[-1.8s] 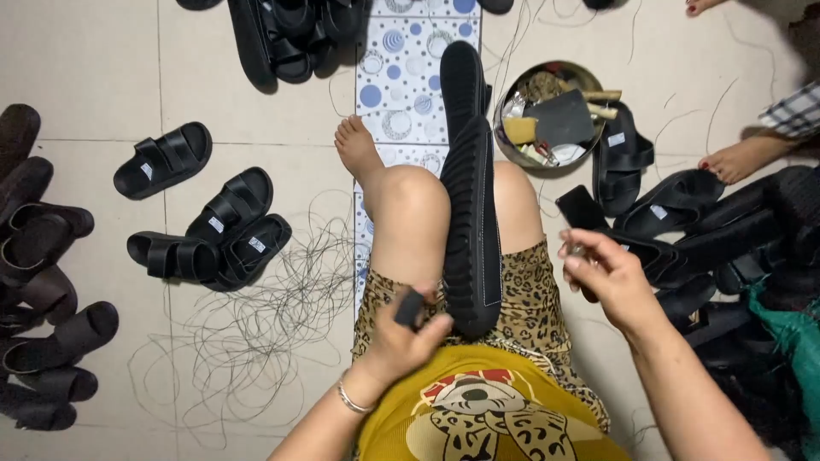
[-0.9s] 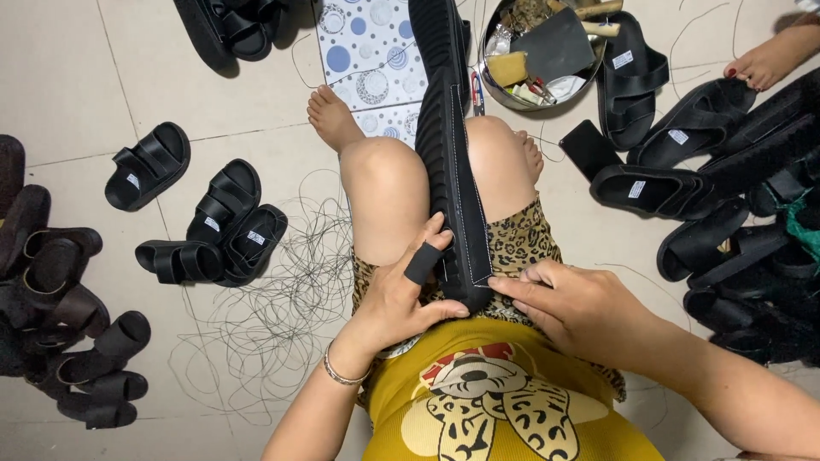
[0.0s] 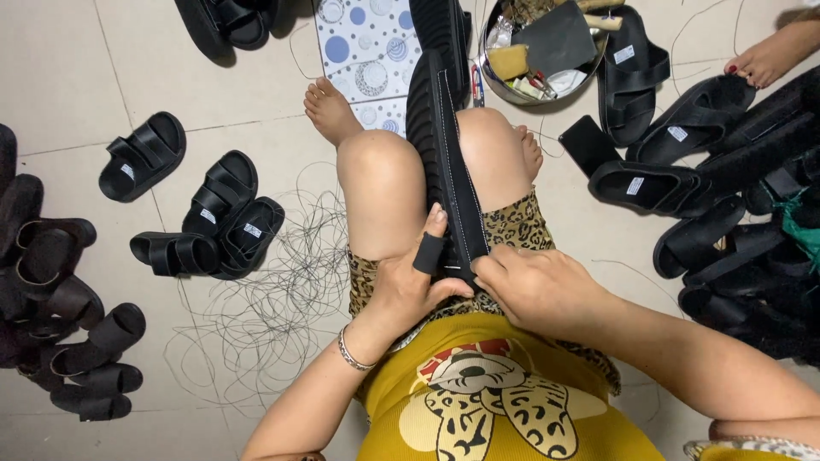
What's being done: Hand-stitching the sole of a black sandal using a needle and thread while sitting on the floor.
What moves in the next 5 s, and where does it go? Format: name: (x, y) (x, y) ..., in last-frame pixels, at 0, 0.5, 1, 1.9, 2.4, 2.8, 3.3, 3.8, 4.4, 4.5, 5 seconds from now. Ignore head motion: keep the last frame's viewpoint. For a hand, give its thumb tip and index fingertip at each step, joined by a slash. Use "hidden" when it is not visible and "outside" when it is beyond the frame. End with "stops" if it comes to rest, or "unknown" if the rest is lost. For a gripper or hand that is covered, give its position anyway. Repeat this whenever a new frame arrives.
black sandal with white stitching: (447, 173) (443, 199) (443, 199) (443, 199) (443, 199) (443, 199) (443, 199) (444, 200) (440, 193) (443, 192) (435, 204)
wooden-handled stitching awl: (487, 273) (535, 325) (494, 283) (576, 286) (554, 291) (539, 283) (521, 273) (514, 281) (499, 287) (485, 289) (487, 282)
length of stitching thread: (463, 300) (426, 344) (412, 326) (421, 274) (390, 287) (507, 272) (468, 274) (465, 289) (465, 289) (460, 288) (438, 283)
left hand: (477, 288)/(445, 208) (388, 406)/(428, 368) (339, 418)/(353, 422) (356, 266)/(355, 242) (238, 277)/(243, 263) (247, 267)/(243, 251) (428, 294)/(425, 263) (459, 314)/(436, 233) (475, 313)/(451, 232) (477, 311)/(450, 230) (424, 290)/(432, 283)
right hand: (483, 278)/(482, 273) (449, 388)/(448, 403) (481, 255)/(462, 258) (557, 298)/(538, 267) (537, 274)/(527, 283) unknown

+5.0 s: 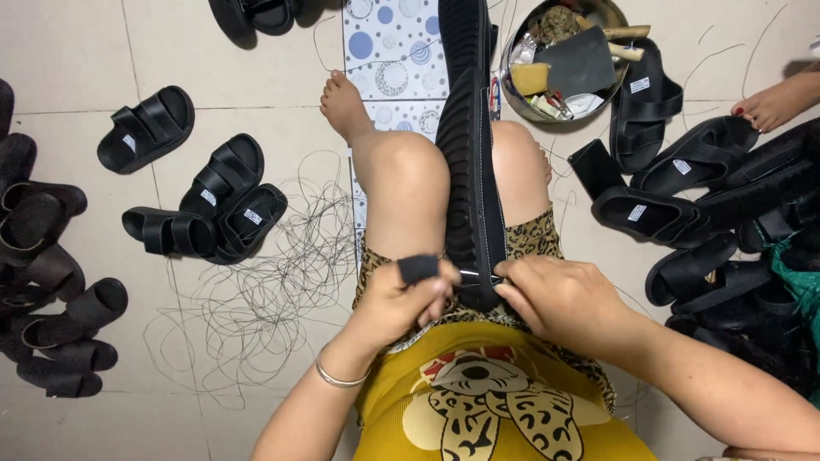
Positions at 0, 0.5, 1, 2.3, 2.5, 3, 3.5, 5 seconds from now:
wooden-handled stitching awl: (502, 278) (564, 278) (566, 271) (528, 336) (533, 284) (540, 285) (519, 285) (549, 268)
length of stitching thread: (455, 275) (416, 263) (516, 277) (396, 258) (391, 257) (421, 272) (478, 292) (408, 269)
left hand: (438, 282)/(447, 275) (366, 251)/(353, 221) (509, 313)/(499, 316) (282, 165)/(301, 161) (285, 168)/(303, 172) (410, 287)/(397, 220) (463, 324)/(445, 231) (293, 244)/(289, 226)
right hand: (500, 284)/(503, 274) (553, 300)/(530, 271) (551, 280)/(535, 283) (516, 359)/(506, 369) (519, 264)/(532, 297) (543, 311)/(504, 275) (531, 307)/(487, 284) (536, 284)/(523, 257)

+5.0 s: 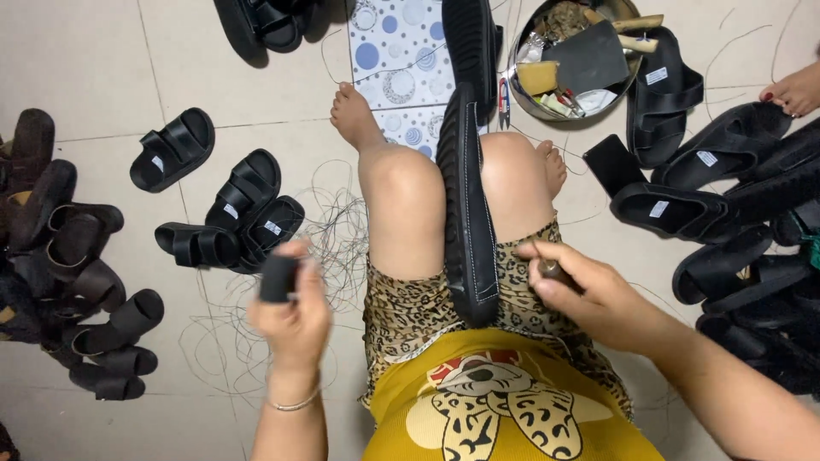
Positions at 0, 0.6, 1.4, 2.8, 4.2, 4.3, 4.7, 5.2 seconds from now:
wooden-handled stitching awl: (555, 271) (532, 283) (498, 285) (552, 252) hidden hidden (524, 294) (610, 227)
length of stitching thread: (410, 279) (482, 291) (454, 284) (503, 280) hidden hidden (487, 286) (533, 242)
left hand: (297, 259)/(292, 242) (474, 317)/(446, 222) (457, 300)/(456, 293) (501, 306)/(450, 228) (422, 315)/(414, 303) (439, 338)/(411, 356) (454, 314)/(408, 309) (392, 324)/(404, 330)
right hand: (542, 288)/(528, 261) (532, 298)/(496, 278) (497, 290)/(480, 262) (533, 247)/(536, 274) unknown

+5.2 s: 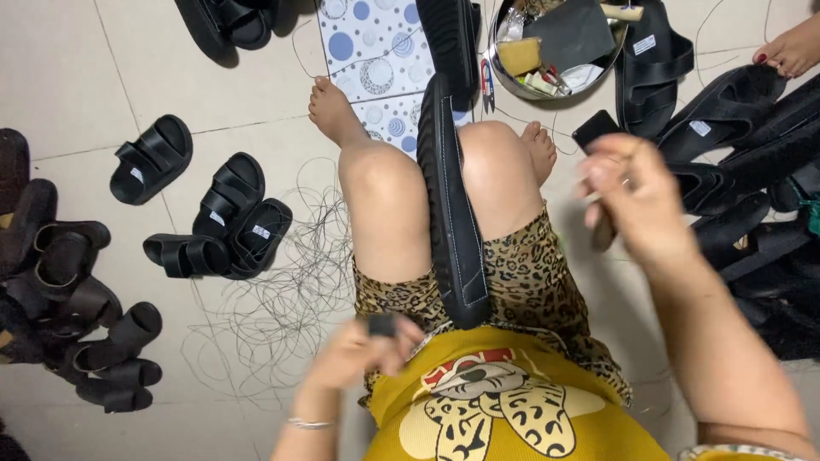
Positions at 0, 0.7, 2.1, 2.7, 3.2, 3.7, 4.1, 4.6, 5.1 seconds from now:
black sandal with white stitching: (451, 202) (454, 206) (441, 224) stops
wooden-handled stitching awl: (605, 224) (517, 274) (497, 279) outside (516, 290) (495, 311) (793, 139) (542, 323) (599, 216)
length of stitching thread: (525, 243) (486, 243) (489, 241) (389, 263) (452, 291) (412, 295) (586, 211) (411, 259) (394, 275)
left hand: (388, 332)/(401, 336) (468, 328)/(438, 226) (456, 295)/(456, 266) (328, 267)/(310, 254) (499, 312)/(491, 319) (412, 357)/(420, 350) (430, 306)/(408, 328) (346, 209)/(371, 201) (276, 232)/(289, 240)
right hand: (593, 180)/(589, 169) (523, 302)/(484, 280) (497, 290)/(480, 254) (769, 184)/(785, 176) (489, 293)/(492, 296) (471, 312)/(466, 304) (784, 112)/(794, 106) (514, 332)/(505, 333) (576, 195)/(581, 151)

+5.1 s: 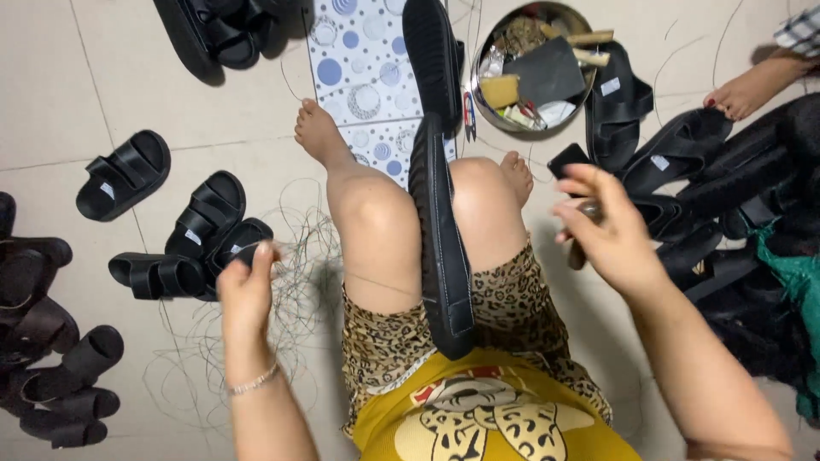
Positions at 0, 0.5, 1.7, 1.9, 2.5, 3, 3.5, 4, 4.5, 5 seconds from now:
wooden-handled stitching awl: (583, 233) (515, 286) (488, 289) (616, 285) (544, 303) (614, 216) (510, 265) (685, 208) (516, 310) (547, 262)
length of stitching thread: (384, 287) (515, 255) (453, 287) (479, 284) (499, 284) (519, 248) (477, 265) (410, 284) (366, 291) (388, 285)
left hand: (263, 241)/(277, 250) (455, 333)/(438, 247) (447, 303)/(448, 282) (377, 282)/(385, 276) (404, 290)/(396, 268) (418, 304)/(412, 290) (420, 294)/(411, 291) (281, 298)/(311, 308) (148, 232)/(172, 245) (293, 261)/(279, 238)
right hand: (561, 212)/(567, 172) (518, 310)/(480, 289) (501, 297)/(474, 264) (609, 293)/(582, 262) (519, 316)/(515, 307) (572, 207)/(568, 200) (504, 260)/(497, 249) (671, 199)/(684, 167) (520, 283)/(523, 322) (540, 270)/(518, 241)

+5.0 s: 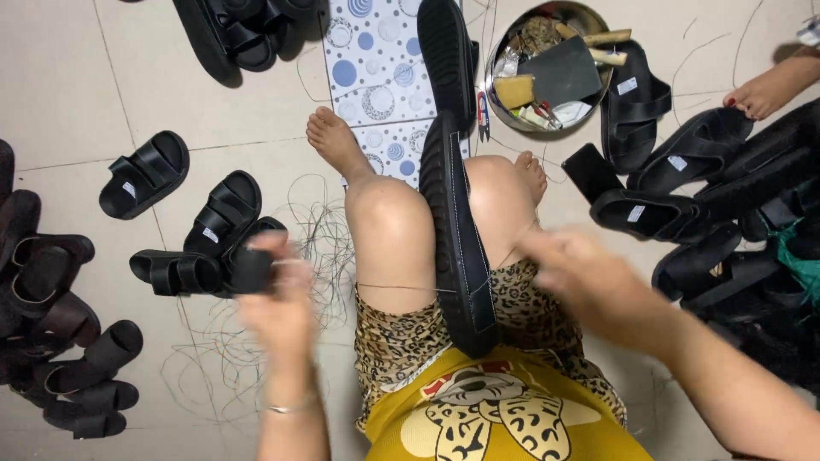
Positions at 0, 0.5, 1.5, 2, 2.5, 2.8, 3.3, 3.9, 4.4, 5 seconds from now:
wooden-handled stitching awl: (557, 266) (528, 282) (494, 287) (537, 297) (523, 273) (571, 257) (539, 302) (592, 248) (518, 282) (492, 277)
length of stitching thread: (397, 288) (524, 257) (445, 283) (418, 276) (464, 283) (497, 275) (454, 296) (391, 275) (502, 269) (502, 269)
left hand: (303, 264)/(290, 242) (459, 329)/(446, 248) (446, 295)/(450, 278) (360, 275)/(334, 236) (412, 290)/(404, 266) (436, 311)/(439, 291) (368, 253)/(375, 279) (278, 217)/(287, 230) (455, 338)/(440, 246) (474, 326)/(432, 232)
right hand: (550, 274)/(527, 245) (538, 312)/(489, 290) (497, 294)/(480, 270) (513, 314)/(513, 314) (510, 269)/(521, 266) (572, 223)/(569, 225) (512, 300)/(515, 290) (571, 234)/(576, 227) (527, 309)/(486, 286) (485, 289)/(482, 273)

